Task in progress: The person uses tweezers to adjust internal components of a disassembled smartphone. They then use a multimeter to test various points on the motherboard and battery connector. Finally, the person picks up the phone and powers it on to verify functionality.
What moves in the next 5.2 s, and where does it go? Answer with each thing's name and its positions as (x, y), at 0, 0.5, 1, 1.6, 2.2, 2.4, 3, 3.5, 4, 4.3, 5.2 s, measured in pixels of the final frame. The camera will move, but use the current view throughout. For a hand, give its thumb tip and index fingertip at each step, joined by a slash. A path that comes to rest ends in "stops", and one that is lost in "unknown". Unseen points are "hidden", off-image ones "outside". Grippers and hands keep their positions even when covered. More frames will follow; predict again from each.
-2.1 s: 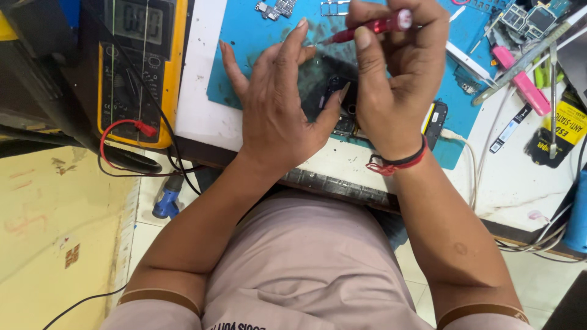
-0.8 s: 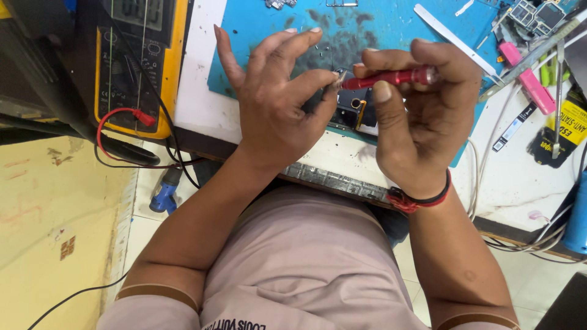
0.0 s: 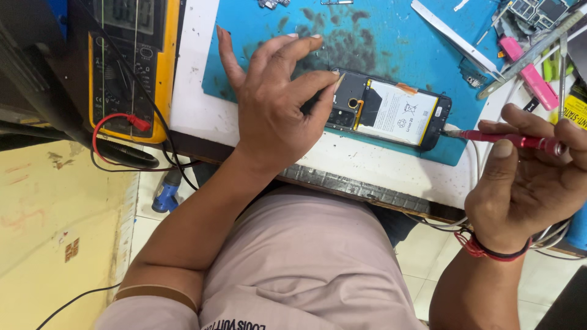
red precision screwdriver: (504, 139) (515, 142) (455, 119) (450, 130) (512, 142) (516, 140) (499, 131) (485, 128) (459, 125) (463, 125) (515, 117)
left hand: (335, 86)/(332, 83) (339, 94)/(342, 87) (362, 149)/(366, 141) (372, 146)/(380, 136) (374, 148)/(380, 142) (377, 150)/(380, 143) stops
right hand: (501, 151)/(551, 136) (513, 147)/(560, 137) (473, 124)/(528, 105) (459, 133)/(517, 121) (507, 148)/(564, 141) (521, 149)/(572, 136) (501, 141)/(564, 126) (463, 133)/(497, 132) (458, 128)/(494, 139) (460, 127)/(494, 137) (488, 111)/(517, 113)

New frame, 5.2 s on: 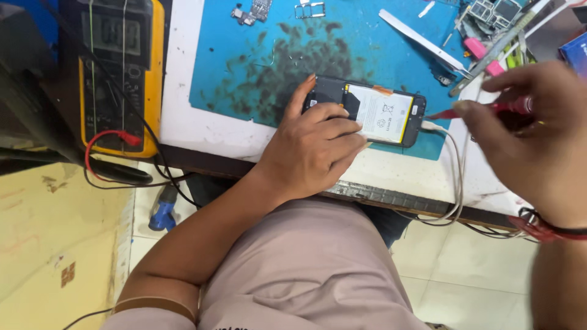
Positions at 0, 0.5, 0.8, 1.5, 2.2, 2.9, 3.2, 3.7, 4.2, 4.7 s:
red precision screwdriver: (486, 109) (429, 143) (425, 144) (482, 97) (471, 96) (446, 96) (449, 94) (493, 114) (546, 137) outside
left hand: (361, 148)/(362, 144) (359, 143)/(360, 137) (359, 144)/(358, 138) (389, 166)/(392, 122) (405, 158)/(413, 111) (407, 156)/(416, 108) (404, 156)/(412, 109) (409, 163)/(424, 118) (406, 160)/(419, 115) (400, 160)/(409, 119)
right hand: (462, 106)/(488, 105) (438, 143)/(482, 132) (434, 145)/(476, 136) (488, 106)/(536, 85) (457, 101)/(486, 92) (445, 95)/(480, 101) (442, 96)/(477, 102) (469, 116)/(486, 112) (452, 101)/(486, 107) outside

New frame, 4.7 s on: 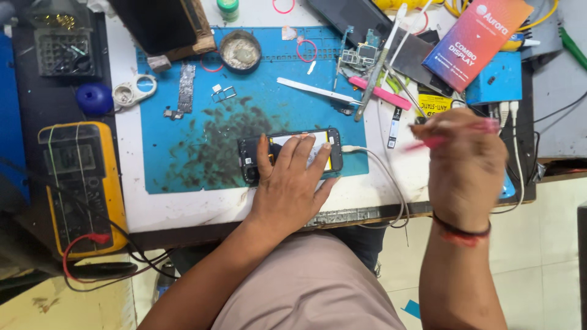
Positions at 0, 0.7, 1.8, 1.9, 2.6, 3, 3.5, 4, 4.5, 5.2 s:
red precision screwdriver: (451, 136) hidden (356, 178) (361, 176) (356, 165) (349, 155) (363, 184) (362, 185) (378, 85) (321, 195)
blue-grey smartphone: hidden hidden (262, 169) (266, 173) (291, 192) (288, 189) (290, 191) (259, 188) (192, 172) (245, 160)
black phone case: hidden hidden (259, 170) (262, 174) (287, 189) (285, 186) (291, 188) (308, 174) (330, 51) (296, 66)
left hand: (334, 182)/(325, 148) (336, 183)/(330, 152) (200, 167)/(278, 142) (254, 185)/(283, 143) (292, 211)/(272, 155) (295, 214)/(263, 156) (304, 212)/(278, 155) (279, 212)/(243, 142) (127, 164)/(205, 120) (185, 153)/(243, 131)
right hand: (449, 123)/(439, 121) (421, 155)/(413, 150) (334, 188)/(328, 174) (342, 184)/(332, 171) (338, 162)/(333, 173) (335, 157)/(327, 160) (341, 187)/(346, 152) (335, 180)/(337, 150) (378, 69)/(368, 81) (295, 201)/(284, 194)

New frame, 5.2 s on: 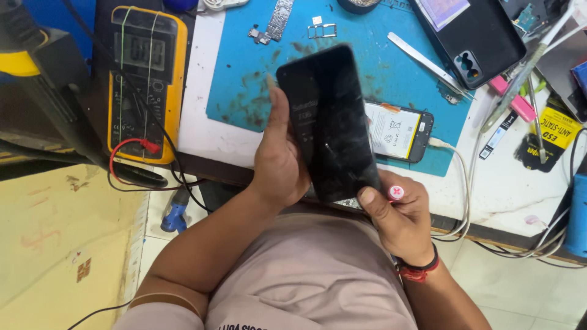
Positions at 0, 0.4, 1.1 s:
red precision screwdriver: (394, 193) (375, 188) (375, 193)
blue-grey smartphone: (328, 124) (315, 128) (315, 134)
left hand: (271, 93)/(342, 90) (254, 88)/(345, 117) (252, 88)/(348, 113)
right hand: (363, 189)/(350, 174) (347, 192)/(345, 199) (344, 206)/(354, 208)

